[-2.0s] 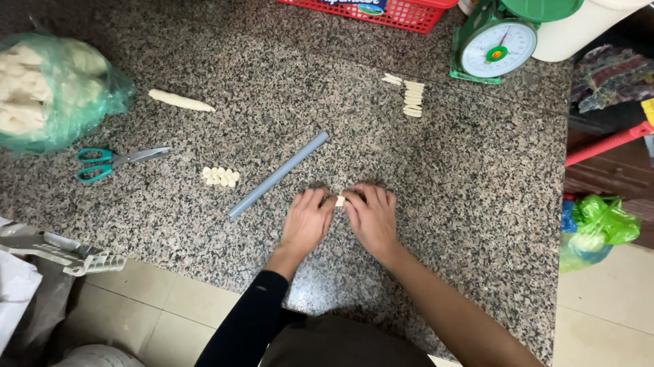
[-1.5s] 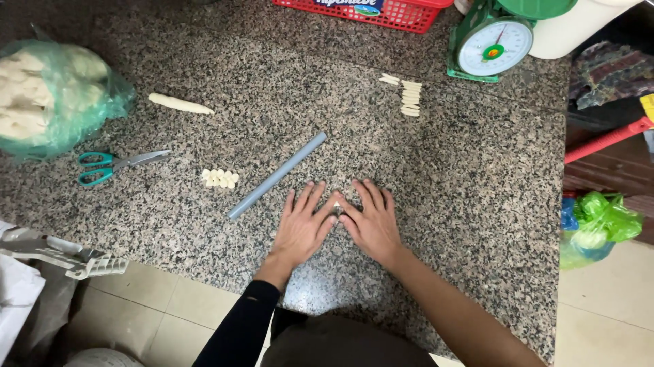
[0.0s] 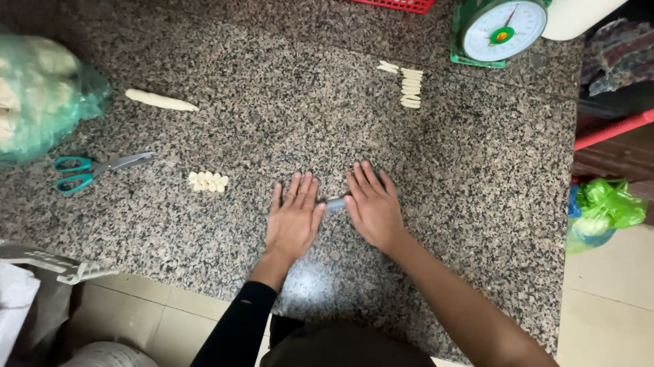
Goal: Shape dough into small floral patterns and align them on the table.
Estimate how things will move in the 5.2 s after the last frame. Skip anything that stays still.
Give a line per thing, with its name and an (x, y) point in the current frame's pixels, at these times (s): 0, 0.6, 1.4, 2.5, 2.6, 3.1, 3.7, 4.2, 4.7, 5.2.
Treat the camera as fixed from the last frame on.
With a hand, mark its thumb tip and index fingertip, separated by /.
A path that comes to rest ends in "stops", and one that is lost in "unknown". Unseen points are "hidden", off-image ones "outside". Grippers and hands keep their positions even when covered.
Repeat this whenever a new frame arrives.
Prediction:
gray-blue rolling pin: (333, 205) (328, 193) (329, 202) (290, 184) stops
left hand: (321, 205)/(313, 179) (314, 173)/(305, 146) (312, 193)/(307, 177) (276, 206)/(285, 179) (300, 214)/(307, 193) (329, 216)/(325, 193) (330, 224)/(322, 199) (330, 225)/(321, 202) (330, 228)/(322, 206) (330, 230)/(322, 210)
right hand: (347, 196)/(349, 173) (336, 167)/(343, 135) (344, 184)/(349, 167) (337, 236)/(333, 214) (339, 237)/(332, 212) (342, 218)/(338, 201) (334, 224)/(331, 203) (331, 227)/(333, 204) stops

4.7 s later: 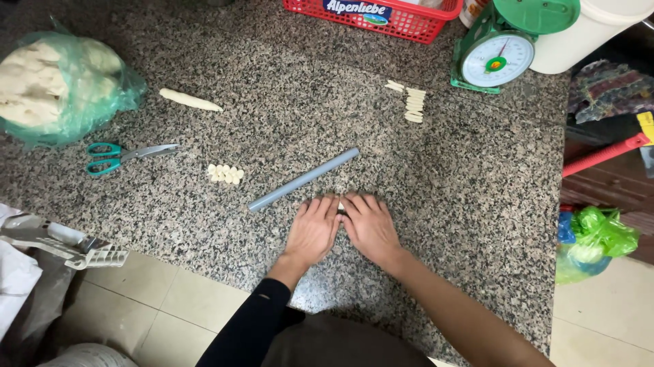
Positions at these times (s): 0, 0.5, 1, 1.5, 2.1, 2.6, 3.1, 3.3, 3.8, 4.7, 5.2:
small dough piece: (340, 206) (339, 204) (339, 202) (340, 204) (343, 209) (360, 204) (359, 199) (365, 201) (365, 200) stops
left hand: (340, 217)/(333, 198) (339, 219)/(333, 202) (339, 221)/(333, 203) (340, 226)/(333, 207) (334, 216)/(335, 203) (353, 209)/(355, 198) (367, 215)/(357, 186) (362, 222)/(358, 195) (359, 216)/(357, 190) (366, 208)/(365, 185) (375, 222)/(369, 195)
right hand: (341, 216)/(343, 200) (345, 219)/(344, 201) (342, 222)/(343, 204) (343, 226)/(342, 206) (345, 215)/(347, 202) (367, 209)/(369, 201) (365, 218)/(365, 190) (367, 221)/(368, 193) (373, 222)/(375, 194) (374, 214)/(380, 186) (371, 225)/(373, 198)

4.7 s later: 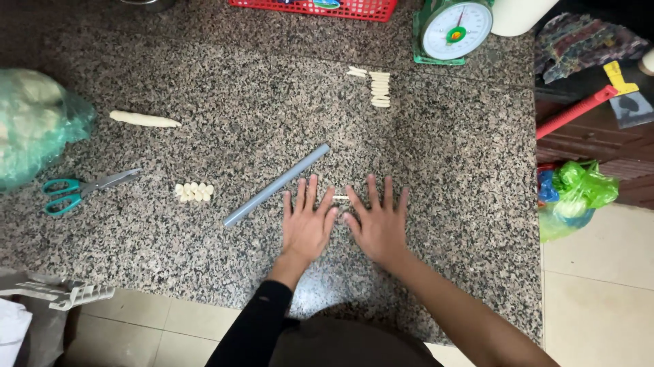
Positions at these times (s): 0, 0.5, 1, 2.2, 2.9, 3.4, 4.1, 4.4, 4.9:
small dough piece: (340, 197) (341, 199) (344, 199) (354, 190) (358, 74) (360, 68) (356, 73) stops
left hand: (336, 210)/(332, 186) (347, 223)/(338, 196) (342, 219)/(337, 192) (342, 191)/(342, 188) (345, 66)/(345, 63) (347, 59)/(348, 56) (313, 75)/(315, 71) (246, 126)/(248, 120) (135, 194)/(140, 188)
right hand: (345, 215)/(348, 186) (344, 227)/(342, 198) (348, 225)/(351, 194) (368, 190)/(371, 185) (373, 69)/(375, 64) (375, 61)/(375, 56) (384, 72)/(385, 62) (336, 101)/(337, 88) (211, 177)/(210, 164)

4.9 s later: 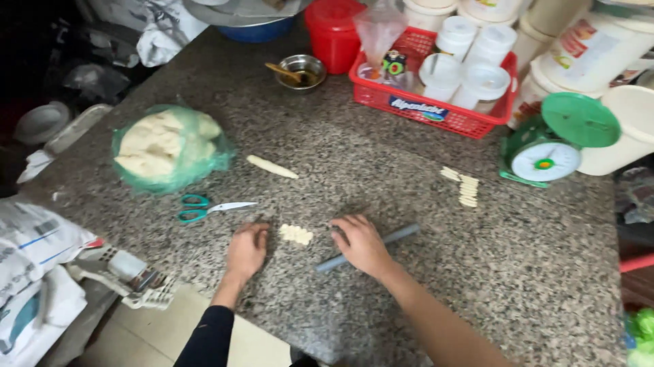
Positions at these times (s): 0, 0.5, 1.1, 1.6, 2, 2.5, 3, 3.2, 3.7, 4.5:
small dough piece: hidden hidden (274, 243) (305, 247) (374, 280) (420, 300) (415, 262) (426, 271) stops
left hand: (262, 231)/(265, 227) (270, 234)/(287, 219) (267, 244)/(270, 241) (297, 254)/(297, 233) (370, 290)/(373, 275) (420, 313)/(420, 308) (417, 269)/(416, 262) (424, 283)/(426, 267) (424, 290)/(425, 271) (422, 283)/(420, 258)
right hand: (335, 233)/(334, 222) (289, 260)/(282, 236) (286, 253)/(284, 233) (304, 255)/(306, 253) (385, 285)/(376, 281) (436, 306)/(425, 300) (459, 274)/(451, 270) (455, 276)/(456, 267) (434, 297)/(435, 274) (432, 295)/(436, 268)

